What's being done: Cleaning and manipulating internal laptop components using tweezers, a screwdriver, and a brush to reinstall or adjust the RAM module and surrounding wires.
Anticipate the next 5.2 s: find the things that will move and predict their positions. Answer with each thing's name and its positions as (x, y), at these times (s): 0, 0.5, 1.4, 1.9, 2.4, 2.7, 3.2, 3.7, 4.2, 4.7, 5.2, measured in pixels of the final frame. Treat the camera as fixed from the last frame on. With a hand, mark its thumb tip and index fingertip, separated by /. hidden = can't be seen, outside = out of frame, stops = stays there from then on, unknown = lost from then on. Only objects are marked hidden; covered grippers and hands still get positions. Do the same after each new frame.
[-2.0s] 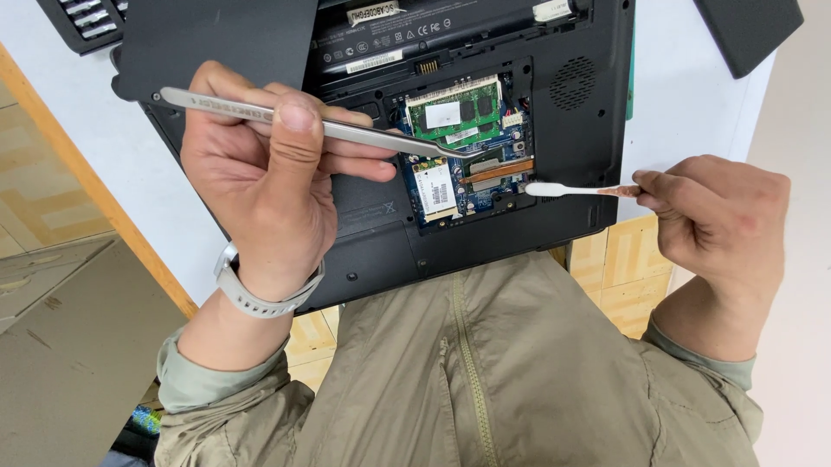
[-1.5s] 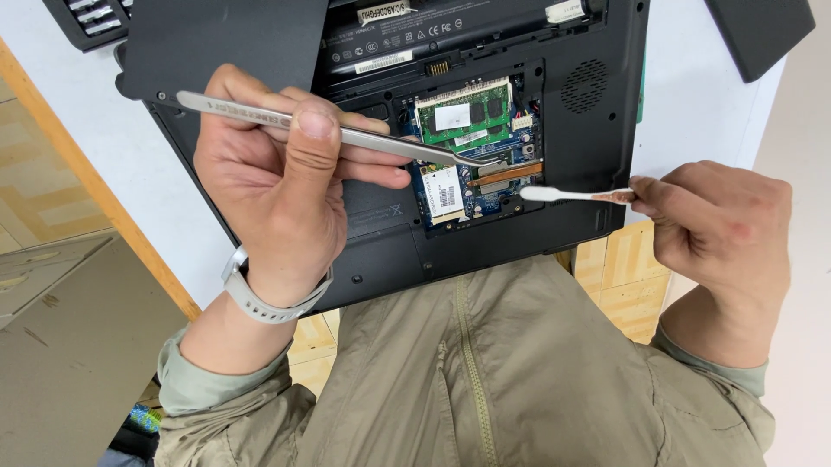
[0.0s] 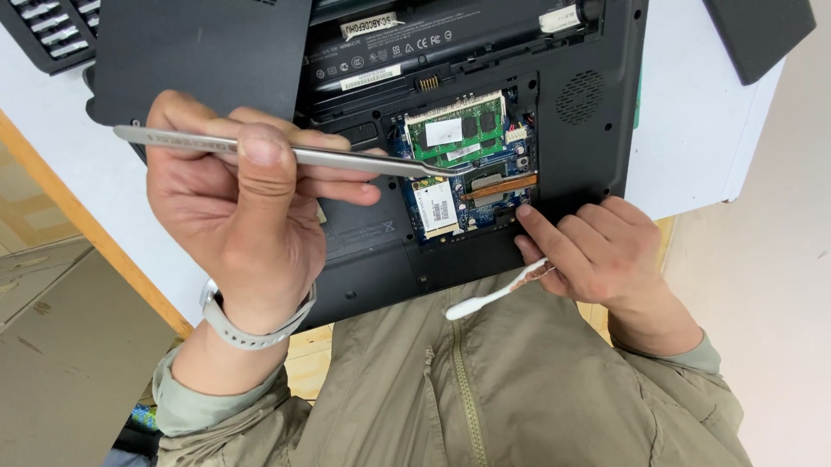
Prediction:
curved metal tweezers: (296, 154) (304, 160) (307, 180) (314, 176) (317, 177) (315, 178) (315, 182) (251, 152) (236, 135) (265, 159) (275, 162)
white toothbrush with orange handle: (522, 279) (519, 276) (539, 265) (603, 206) (606, 200) (604, 198) (610, 190) (503, 208) (495, 211) (497, 214) (633, 175)
left hand: (266, 134)/(245, 145) (279, 142)/(255, 149) (282, 160)/(258, 168) (284, 155)/(269, 173) (289, 157)/(269, 174) (286, 157)/(269, 173) (282, 158)/(258, 175) (192, 141)/(187, 157) (178, 129)/(169, 110) (217, 145)/(206, 159) (222, 142)/(210, 165)
right hand: (522, 236)/(525, 208) (521, 232)/(524, 201) (551, 260)/(568, 225) (639, 196)/(644, 200) (645, 178)/(660, 205) (647, 173)/(671, 208) (606, 197)/(626, 188) (513, 188)/(521, 171) (527, 168)/(553, 183) (521, 180)/(527, 173) (656, 187)/(660, 171)

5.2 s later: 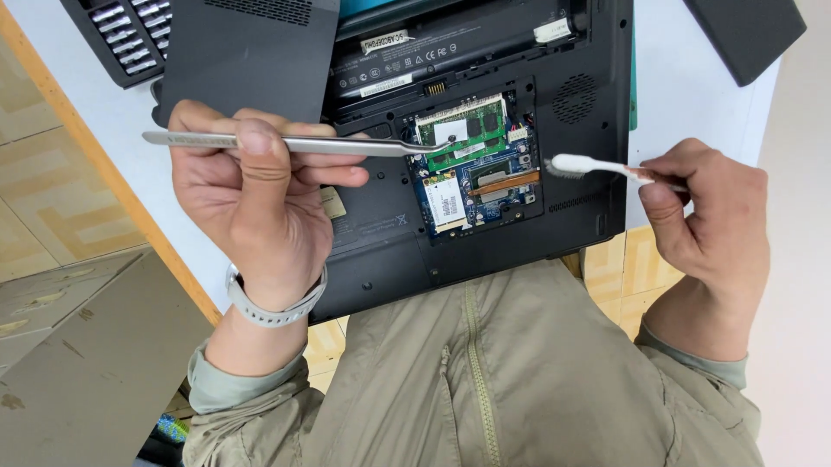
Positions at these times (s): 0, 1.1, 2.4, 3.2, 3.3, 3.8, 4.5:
curved metal tweezers: (299, 145) (297, 144) (313, 150) (311, 149) (311, 148) (323, 159) (424, 275)
white toothbrush with orange handle: (630, 171) (614, 188) (609, 193) (606, 171) (584, 184) (613, 163) (666, 70)
left hand: (258, 126)/(247, 148) (273, 125)/(256, 135) (279, 134)/(270, 150) (285, 129)/(274, 145) (284, 128)/(274, 144) (300, 141)/(285, 153) (412, 286)/(387, 282)
right hand: (651, 181)/(656, 167) (642, 169)/(647, 180) (654, 165)/(650, 199) (645, 138)/(643, 159) (625, 137)/(619, 161) (659, 111)/(651, 127) (681, 101)/(687, 94)

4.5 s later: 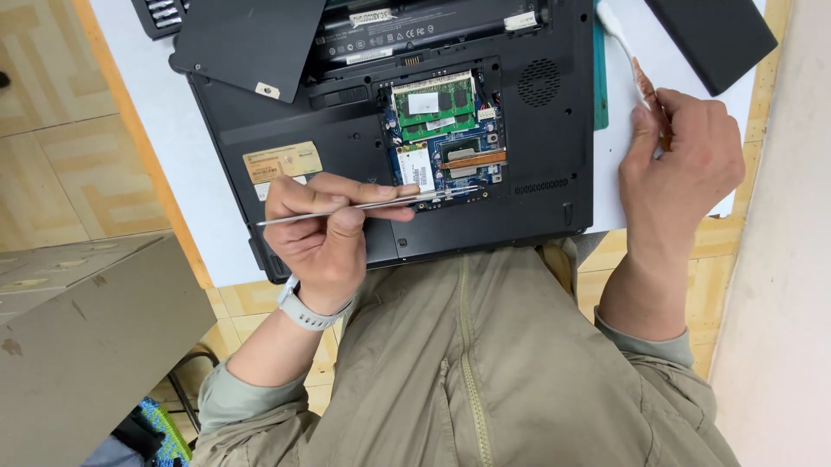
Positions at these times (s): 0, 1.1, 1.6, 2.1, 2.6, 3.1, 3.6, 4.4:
curved metal tweezers: (366, 206) (425, 216) (428, 212) (425, 212) (426, 212) stops
white toothbrush with orange handle: (643, 83) (670, 103) (668, 109) (660, 109) (647, 119) stops
black precision screwdriver: hidden hidden hidden hidden hidden hidden (602, 103) (643, 136)
left hand: (352, 210)/(334, 210) (410, 217)/(396, 230) (414, 213)/(399, 226) (413, 211)/(397, 224) (412, 213)/(399, 222) (414, 214)/(403, 225) (420, 220)/(409, 230) (421, 215)/(411, 223)
right hand: (651, 108)/(656, 101) (668, 113)/(670, 109) (663, 114)/(667, 109) (656, 113)/(662, 105) (652, 113)/(666, 102) (594, 105)/(611, 92) (624, 94)/(624, 96) (614, 148)/(631, 130)

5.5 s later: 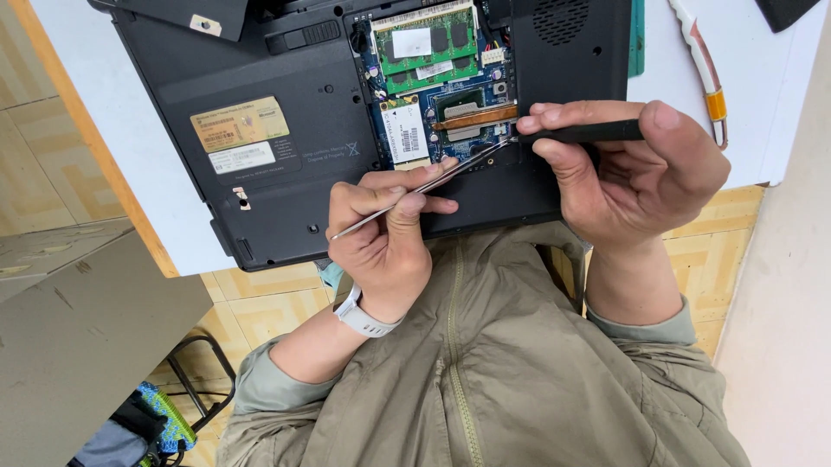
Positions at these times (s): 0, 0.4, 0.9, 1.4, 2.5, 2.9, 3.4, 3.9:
curved metal tweezers: (418, 191) (417, 192) (420, 194) (421, 196) (257, 222) (265, 223) (265, 219) (261, 216)
black precision screwdriver: (580, 132) (572, 133) (569, 134) (548, 152) (550, 151) (551, 143) (551, 136) (558, 127)
left hand: (410, 193)/(399, 200) (409, 194)/(398, 201) (410, 195)/(398, 203) (413, 199)/(401, 206) (240, 235)/(215, 250) (246, 234)/(225, 248) (244, 232)/(224, 243) (235, 228)/(215, 238)
right hand: (551, 138)/(665, 113) (543, 140)/(651, 116) (524, 144)/(632, 123) (539, 148)/(578, 158) (522, 154)/(582, 163) (522, 149)/(593, 151) (540, 148)/(591, 142) (523, 136)/(608, 125)

